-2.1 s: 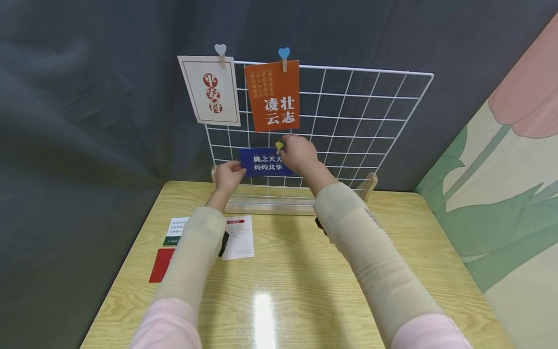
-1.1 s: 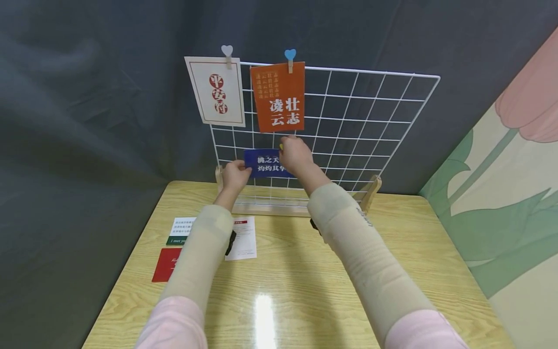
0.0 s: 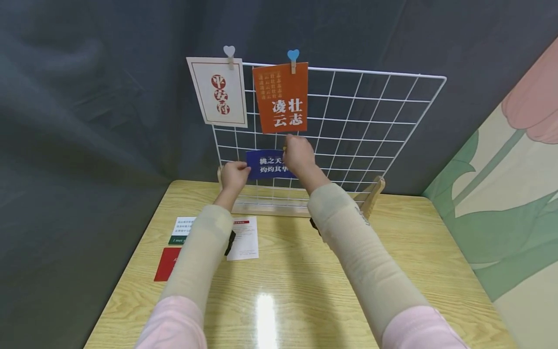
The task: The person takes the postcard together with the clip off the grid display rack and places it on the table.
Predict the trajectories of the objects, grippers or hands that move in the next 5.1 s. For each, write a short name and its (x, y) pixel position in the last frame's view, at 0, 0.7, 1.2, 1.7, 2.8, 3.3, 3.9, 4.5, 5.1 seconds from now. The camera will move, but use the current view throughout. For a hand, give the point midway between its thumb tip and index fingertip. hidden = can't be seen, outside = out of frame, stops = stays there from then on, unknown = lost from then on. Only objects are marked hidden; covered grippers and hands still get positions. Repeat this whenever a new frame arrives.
dark blue postcard with white characters: (273, 165) (273, 166) (274, 169) (274, 172) (272, 190) (268, 198) (266, 212) (263, 231) (262, 250)
yellow heart wooden clip: (284, 150) (286, 153) (286, 154) (287, 152) (286, 168) (293, 182) (303, 194) (317, 208) (331, 221)
left hand: (255, 165) (258, 167) (255, 171) (257, 173) (255, 192) (251, 200) (250, 214) (247, 234) (244, 252)
right hand: (294, 149) (295, 152) (296, 154) (297, 152) (295, 167) (302, 179) (311, 191) (326, 205) (340, 218)

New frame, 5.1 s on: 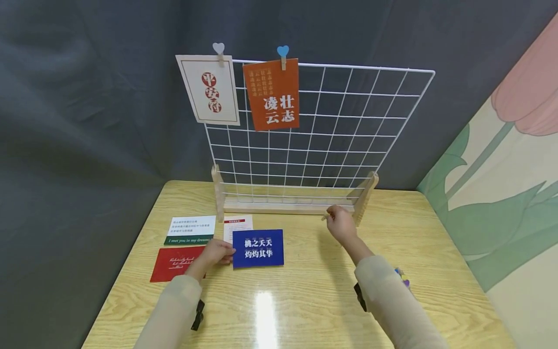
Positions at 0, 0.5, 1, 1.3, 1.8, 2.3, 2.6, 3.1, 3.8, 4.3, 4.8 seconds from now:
dark blue postcard with white characters: (258, 248) (253, 258) (249, 265) (244, 271) (239, 276) (235, 278) stops
yellow heart wooden clip: (325, 217) (338, 231) (351, 244) (362, 253) (376, 264) (382, 271) (386, 274) stops
left hand: (240, 250) (235, 259) (232, 267) (226, 274) (221, 277) (217, 280) (216, 279) (213, 279) (209, 280) (201, 265) (186, 246)
right hand: (334, 214) (347, 228) (361, 241) (371, 251) (387, 262) (395, 267) (398, 271) (398, 271) (404, 269) (410, 263) (424, 248)

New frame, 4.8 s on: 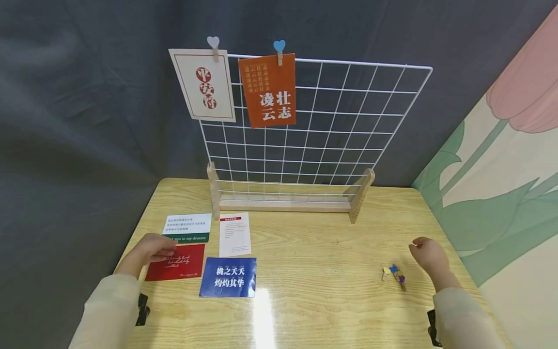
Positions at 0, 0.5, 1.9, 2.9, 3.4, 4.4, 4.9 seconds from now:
left hand: (181, 245) (181, 224) (196, 170) (211, 136) (230, 132) (251, 127) (257, 124)
right hand: (419, 245) (427, 225) (451, 163) (458, 109) (437, 81) (394, 54) (368, 51)

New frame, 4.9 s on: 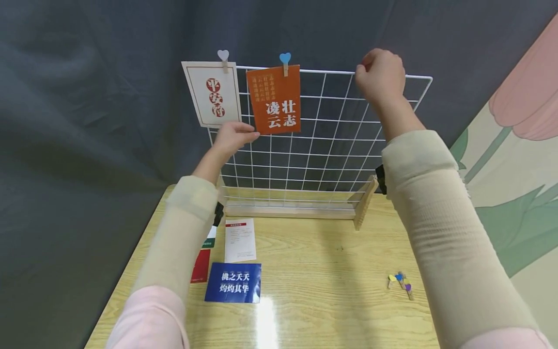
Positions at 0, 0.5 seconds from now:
right hand: (369, 62) (341, 60)

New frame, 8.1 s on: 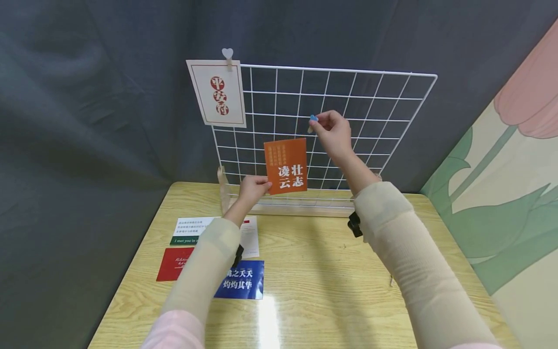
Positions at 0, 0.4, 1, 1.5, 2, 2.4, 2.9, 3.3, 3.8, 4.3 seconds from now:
orange postcard with white characters: (286, 167) (286, 174) (285, 182) (283, 188) (283, 197) (280, 204) (280, 213) (279, 218) (279, 223) (276, 231)
light blue heart wooden clip: (312, 122) (310, 137) (312, 150) (315, 164) (319, 179) (322, 191) (324, 203) (328, 213) (333, 226) (339, 239)
left hand: (279, 181) (278, 189) (279, 197) (277, 202) (277, 213) (274, 221) (273, 229) (272, 234) (272, 237) (271, 240)
right hand: (319, 120) (317, 135) (319, 149) (322, 164) (325, 178) (328, 189) (330, 202) (334, 213) (339, 225) (344, 238)

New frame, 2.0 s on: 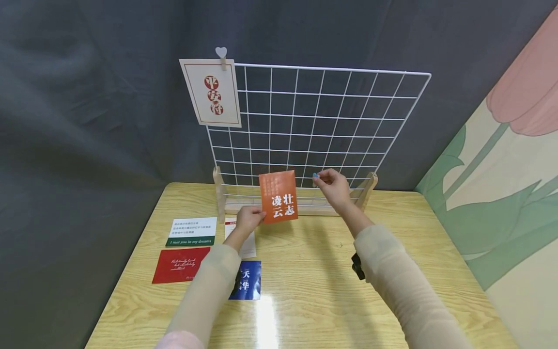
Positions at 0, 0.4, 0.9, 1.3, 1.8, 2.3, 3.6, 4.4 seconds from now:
orange postcard with white characters: (279, 197) (276, 203) (276, 212) (275, 218) (275, 223) (272, 230) (274, 238) (274, 239)
light blue heart wooden clip: (315, 178) (318, 190) (321, 202) (325, 212) (329, 225) (335, 238) (358, 262) (380, 274)
left hand: (273, 213) (271, 221) (270, 229) (269, 234) (269, 237) (267, 240) (267, 247) (266, 248)
right hand: (321, 178) (324, 188) (326, 201) (330, 212) (335, 224) (341, 237) (365, 261) (388, 274)

